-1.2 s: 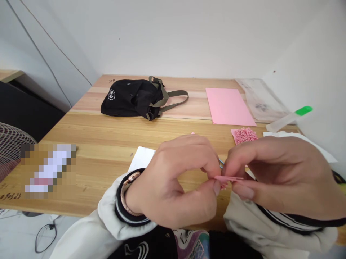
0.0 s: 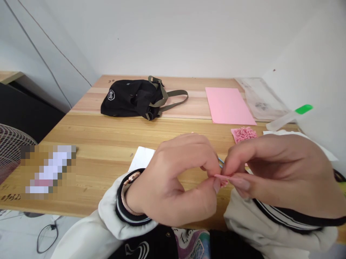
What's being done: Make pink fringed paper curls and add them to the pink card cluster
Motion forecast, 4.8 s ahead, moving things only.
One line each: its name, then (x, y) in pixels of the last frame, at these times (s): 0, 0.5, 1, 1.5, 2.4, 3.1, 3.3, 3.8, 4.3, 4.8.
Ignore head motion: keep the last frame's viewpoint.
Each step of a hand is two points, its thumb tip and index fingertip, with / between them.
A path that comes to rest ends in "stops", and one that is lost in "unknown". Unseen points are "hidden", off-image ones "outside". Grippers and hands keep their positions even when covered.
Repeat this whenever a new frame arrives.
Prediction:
small pink fringed paper piece: (223, 178) (218, 155) (209, 136) (217, 138) (210, 137) (204, 130) (205, 130) (211, 141) (214, 143) (213, 146)
left hand: (228, 182)/(225, 198) (219, 165)/(228, 168) (215, 145)/(221, 139) (217, 148)/(228, 142) (205, 145)/(214, 143) (204, 136)/(207, 137) (207, 137)/(209, 137) (205, 137)/(212, 140) (211, 138)/(212, 140) (208, 139)/(213, 143)
right hand: (222, 176)/(223, 180) (223, 171)/(218, 161) (214, 155)/(215, 142) (220, 145)/(221, 140) (220, 146)/(224, 145) (208, 144)/(210, 140) (212, 139)/(212, 138) (210, 146)/(211, 149) (210, 148)/(212, 151) (211, 150)/(213, 151)

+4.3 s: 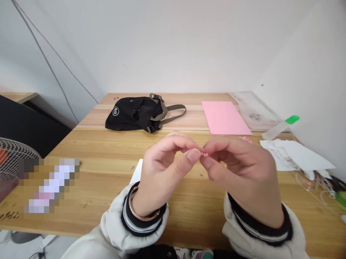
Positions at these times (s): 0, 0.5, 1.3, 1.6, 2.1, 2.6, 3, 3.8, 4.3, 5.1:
small pink fringed paper piece: (203, 154) (203, 156) (203, 157) (203, 157) (203, 157) (203, 157) (205, 156) (200, 157) (200, 157) (198, 159)
left hand: (199, 150)/(201, 152) (198, 150)/(202, 154) (198, 151)/(202, 156) (198, 151)/(202, 156) (198, 153)/(202, 155) (198, 154)/(204, 155) (200, 155)/(204, 155) (203, 159)/(203, 156) (208, 162)/(204, 157) (207, 165)/(203, 159)

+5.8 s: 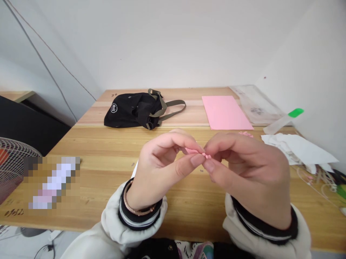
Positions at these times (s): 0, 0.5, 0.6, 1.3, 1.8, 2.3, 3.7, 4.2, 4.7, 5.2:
left hand: (206, 158)/(203, 153) (205, 162)/(204, 155) (205, 160)/(204, 155) (202, 154)/(202, 154) (203, 154)/(201, 154) (207, 161)/(206, 154) (202, 155)/(201, 150) (194, 148)/(201, 151) (192, 146)/(203, 155) (194, 145)/(200, 153)

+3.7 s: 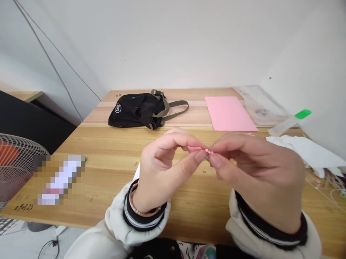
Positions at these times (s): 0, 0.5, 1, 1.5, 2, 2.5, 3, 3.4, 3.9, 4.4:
left hand: (206, 155)/(206, 150) (199, 148)/(206, 151) (197, 146)/(207, 155) (199, 145)/(204, 153) (203, 150)/(203, 152) (206, 158)/(209, 151) (207, 161)/(217, 152) (206, 156)/(210, 144) (205, 158)/(209, 148) (205, 155)/(208, 148)

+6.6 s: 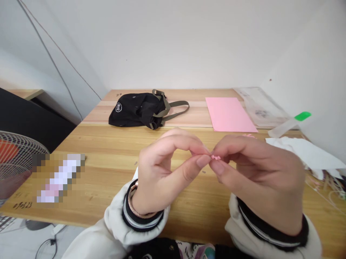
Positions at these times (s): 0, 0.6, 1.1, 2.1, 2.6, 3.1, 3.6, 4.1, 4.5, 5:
left hand: (211, 160)/(210, 157) (213, 162)/(211, 158) (215, 168)/(214, 161) (213, 167)/(214, 161) (214, 170)/(213, 161) (212, 169)/(213, 162) (213, 166)/(208, 161) (214, 168)/(210, 161) (216, 166)/(210, 162) (219, 174)/(213, 160)

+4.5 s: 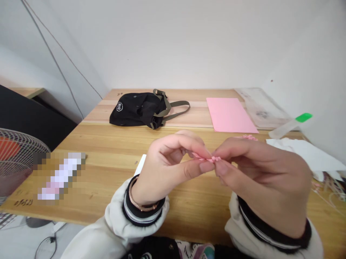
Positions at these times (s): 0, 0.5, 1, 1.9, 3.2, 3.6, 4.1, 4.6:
small pink fringed paper piece: (210, 159) (210, 160) (209, 160) (218, 155) (212, 158) stops
left hand: (217, 166)/(211, 162) (221, 174)/(214, 160) (216, 169)/(214, 161) (210, 157)/(212, 149) (208, 157)/(209, 158) (210, 162)/(212, 158) (205, 155)/(209, 159) (207, 155)/(208, 157)

